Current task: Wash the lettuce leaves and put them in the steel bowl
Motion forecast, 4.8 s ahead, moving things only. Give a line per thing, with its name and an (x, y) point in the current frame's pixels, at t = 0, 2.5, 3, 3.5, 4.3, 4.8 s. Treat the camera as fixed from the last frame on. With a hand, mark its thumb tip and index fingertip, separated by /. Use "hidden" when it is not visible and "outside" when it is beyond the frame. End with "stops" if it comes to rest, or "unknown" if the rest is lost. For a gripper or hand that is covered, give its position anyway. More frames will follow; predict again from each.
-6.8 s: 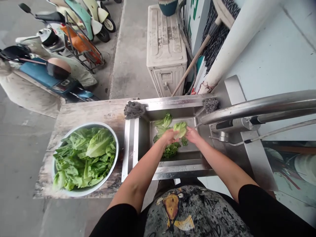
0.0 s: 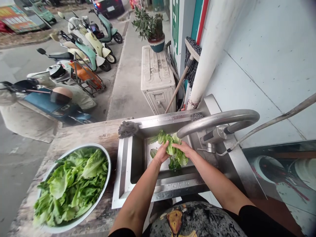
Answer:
bunch of lettuce leaves: (175, 149) (171, 148) (173, 143) (169, 140) (166, 142) (159, 137)
left hand: (169, 139)/(170, 140) (173, 144)/(172, 142) (168, 148)/(169, 143) (171, 140)/(171, 140) (166, 139)/(164, 138) (158, 134)/(156, 134)
right hand: (172, 143)/(174, 141) (171, 149)/(172, 141) (178, 140)/(180, 139) (174, 142)/(173, 140) unknown

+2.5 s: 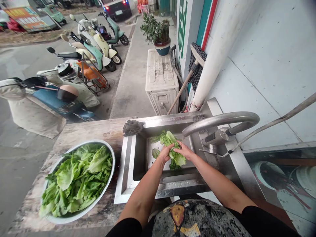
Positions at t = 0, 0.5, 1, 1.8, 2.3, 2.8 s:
bunch of lettuce leaves: (173, 149) (175, 143) (171, 141) (168, 143) (161, 137) (120, 145)
left hand: (175, 144)/(174, 143) (170, 148)/(171, 144) (173, 141)/(173, 141) (168, 139)/(167, 139) (161, 134)/(160, 134) (111, 161)/(110, 148)
right hand: (173, 149)/(174, 141) (180, 141)/(182, 140) (176, 143)/(175, 141) unknown

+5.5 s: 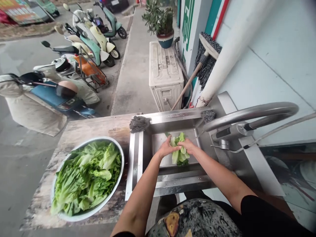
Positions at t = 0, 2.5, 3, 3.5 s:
handful of lettuce leaves: (179, 149) (183, 149) (159, 155) (169, 148)
small lettuce leaf pieces: hidden (169, 135) (166, 139) (182, 142)
left hand: (181, 150)/(173, 137) (186, 152)/(185, 145) (164, 153)/(161, 152) (174, 146)/(171, 144)

